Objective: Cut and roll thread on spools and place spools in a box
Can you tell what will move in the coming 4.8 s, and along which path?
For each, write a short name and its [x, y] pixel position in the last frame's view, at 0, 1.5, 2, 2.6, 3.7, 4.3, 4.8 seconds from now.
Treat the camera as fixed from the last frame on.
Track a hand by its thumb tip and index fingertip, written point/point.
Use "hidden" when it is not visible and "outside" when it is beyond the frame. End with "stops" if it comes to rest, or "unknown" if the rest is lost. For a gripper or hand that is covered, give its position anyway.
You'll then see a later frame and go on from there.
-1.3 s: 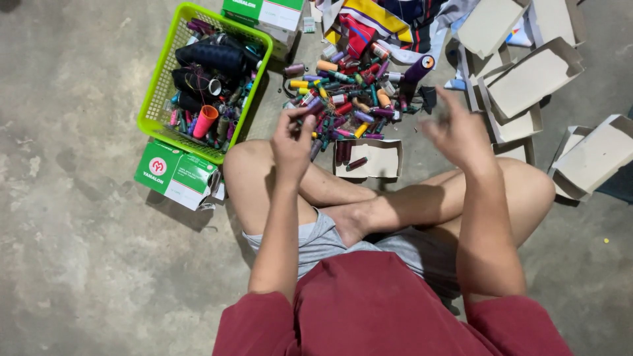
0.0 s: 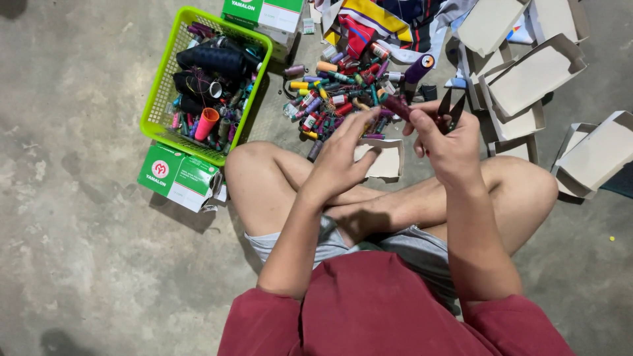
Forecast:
black thread snips: [448, 112] [436, 128] [428, 130] [426, 132] [423, 128] [391, 162] [393, 161]
maroon thread spool: [398, 107] [386, 127] [381, 131] [380, 133] [375, 140] stops
left hand: [376, 149]/[381, 109] [370, 153]/[387, 136] [381, 159]/[382, 120] [380, 145]/[381, 115] [377, 161]/[382, 131] [376, 159]/[379, 126] [378, 164]/[384, 127]
right hand: [414, 112]/[410, 108] [402, 127]/[400, 129] [397, 130]/[394, 133] [394, 132]/[393, 133] [418, 126]/[405, 126] [394, 152]/[394, 180] [395, 147]/[395, 172]

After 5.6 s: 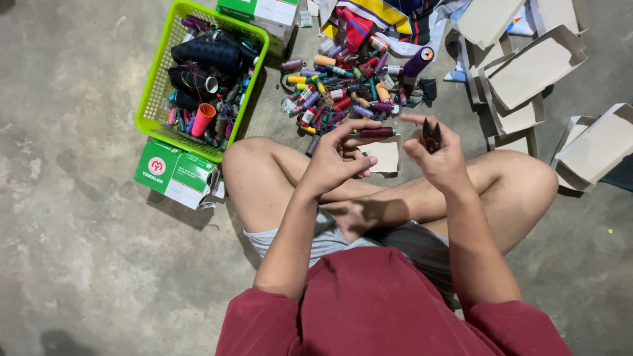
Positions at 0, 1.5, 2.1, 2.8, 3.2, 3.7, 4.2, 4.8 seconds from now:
black thread snips: [431, 136] hidden hidden hidden hidden [413, 123] [465, 117] [461, 135]
maroon thread spool: [375, 133] [346, 151] [345, 150] [350, 152] stops
maroon thread spool: hidden [356, 164] [356, 164] [355, 166] [356, 147] [357, 150] stops
left hand: [375, 161]/[380, 122] [342, 154]/[341, 152] [330, 149]/[329, 147] [333, 154]/[330, 150] [335, 151]/[332, 148] [369, 149]/[369, 130] [390, 101]/[399, 93] [362, 80]/[396, 37]
right hand: [402, 141]/[403, 117] [368, 151]/[367, 150] [357, 155]/[358, 149] [365, 169]/[363, 162] [361, 150]/[365, 148] [399, 121]/[385, 122] [453, 107]/[440, 99] [469, 105]/[451, 102]

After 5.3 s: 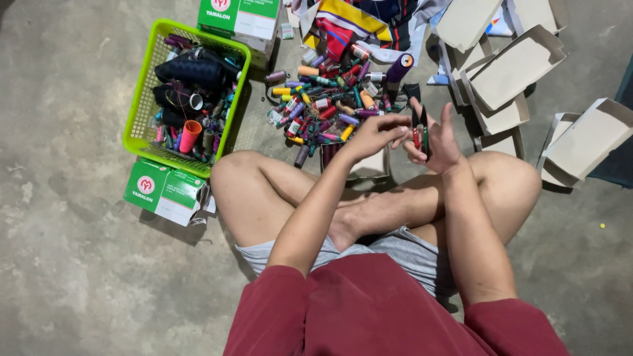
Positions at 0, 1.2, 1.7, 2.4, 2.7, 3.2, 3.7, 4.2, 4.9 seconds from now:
black thread snips: [420, 130] [415, 137] [449, 112] [392, 133] [378, 140] [383, 137] [389, 134] [396, 129] [402, 137]
maroon thread spool with teal core: hidden hidden hidden hidden hidden hidden hidden [342, 135] [359, 131]
left hand: [403, 127]/[412, 116] [376, 123]/[375, 119] [375, 98]/[385, 82] [299, 132]/[295, 138] [311, 159]/[300, 158] [341, 140]/[346, 138] [356, 136]/[352, 133] [338, 142]/[342, 130] [352, 137]/[352, 126]
right hand: [452, 107]/[410, 97] [419, 111]/[395, 124] [436, 106]/[432, 109] [385, 135]/[385, 132] [375, 142]/[373, 136] [366, 143]/[363, 115] [379, 130]/[379, 118] [379, 130]/[375, 123] [367, 143]/[372, 116]

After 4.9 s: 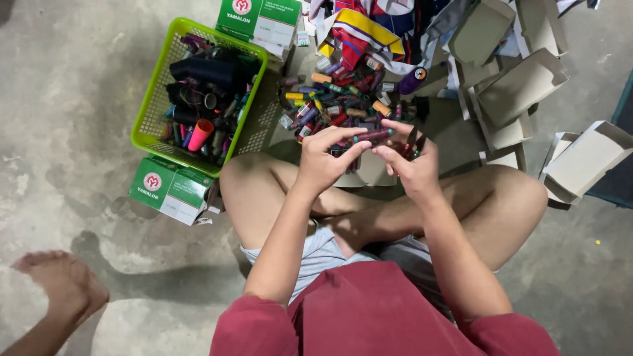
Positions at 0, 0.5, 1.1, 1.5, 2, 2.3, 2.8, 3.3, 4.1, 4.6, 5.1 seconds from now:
black thread snips: [412, 144] [429, 142] [402, 137] [412, 140] [441, 117] [431, 125] [417, 140] [440, 103] [409, 143] [419, 141] [416, 149]
maroon thread spool with teal core: [372, 136] [360, 130] [374, 133] [354, 119] [346, 115] [359, 129] [367, 135] [341, 125] [365, 136] [378, 131] [373, 139]
left hand: [367, 141]/[368, 130] [354, 138]/[352, 124] [369, 143]/[365, 126] [350, 127]/[343, 113] [346, 127]/[337, 111] [354, 138]/[347, 119] [365, 143]/[359, 118] [341, 134]/[334, 113] [364, 148]/[359, 124] [364, 172]/[349, 126] [362, 160]/[350, 111]
right hand: [377, 149]/[384, 123] [393, 137]/[396, 130] [370, 146]/[375, 148] [380, 141]/[380, 138] [412, 116]/[426, 112] [405, 121]/[401, 103] [380, 141]/[384, 126] [408, 100]/[407, 95] [375, 144]/[377, 127] [382, 139]/[387, 124] [382, 144]/[386, 130]

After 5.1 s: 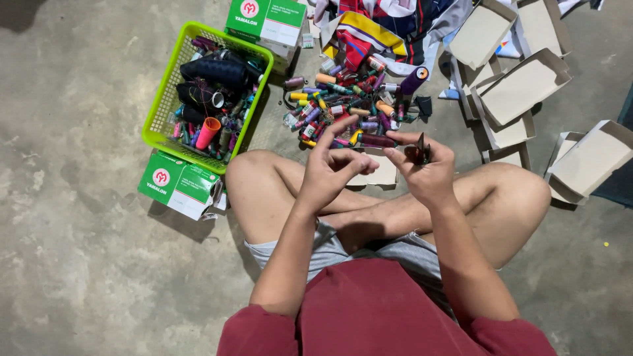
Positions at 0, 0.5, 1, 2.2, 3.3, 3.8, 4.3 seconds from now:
black thread snips: [420, 151] [413, 154] [415, 152] [405, 155] [383, 158] [376, 157] [418, 154]
maroon thread spool with teal core: [378, 141] [371, 144] [373, 146] [367, 153] [364, 146] stops
left hand: [367, 162]/[356, 114] [363, 154]/[352, 117] [367, 168]/[365, 126] [363, 166]/[364, 137] stops
right hand: [387, 147]/[391, 133] [380, 150]/[382, 135] [384, 153]/[386, 139] [381, 158]/[378, 148] [380, 155]/[378, 141] [373, 156]/[365, 147] [388, 155]/[396, 128]

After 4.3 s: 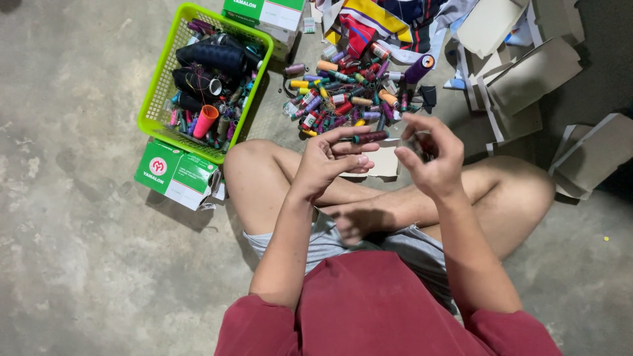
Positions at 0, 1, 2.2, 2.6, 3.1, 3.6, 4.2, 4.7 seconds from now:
black thread snips: [425, 144] [380, 145] [377, 146] [378, 144] [394, 128] [414, 124] [399, 153] [407, 143]
maroon thread spool with teal core: [370, 137] [365, 150] hidden hidden [363, 159] stops
left hand: [369, 162]/[370, 129] [334, 141]/[330, 130] [348, 137]/[344, 125] [363, 141]/[371, 132] [329, 121]/[336, 107] [318, 124]/[319, 110] [332, 156]/[328, 156] [335, 156]/[331, 155]
right hand: [394, 146]/[403, 117] [370, 150]/[379, 145] [358, 151]/[357, 146] [360, 149]/[358, 152] [376, 135]/[373, 139] [401, 126]/[403, 117] [395, 163]/[400, 153] [397, 143]/[399, 142]

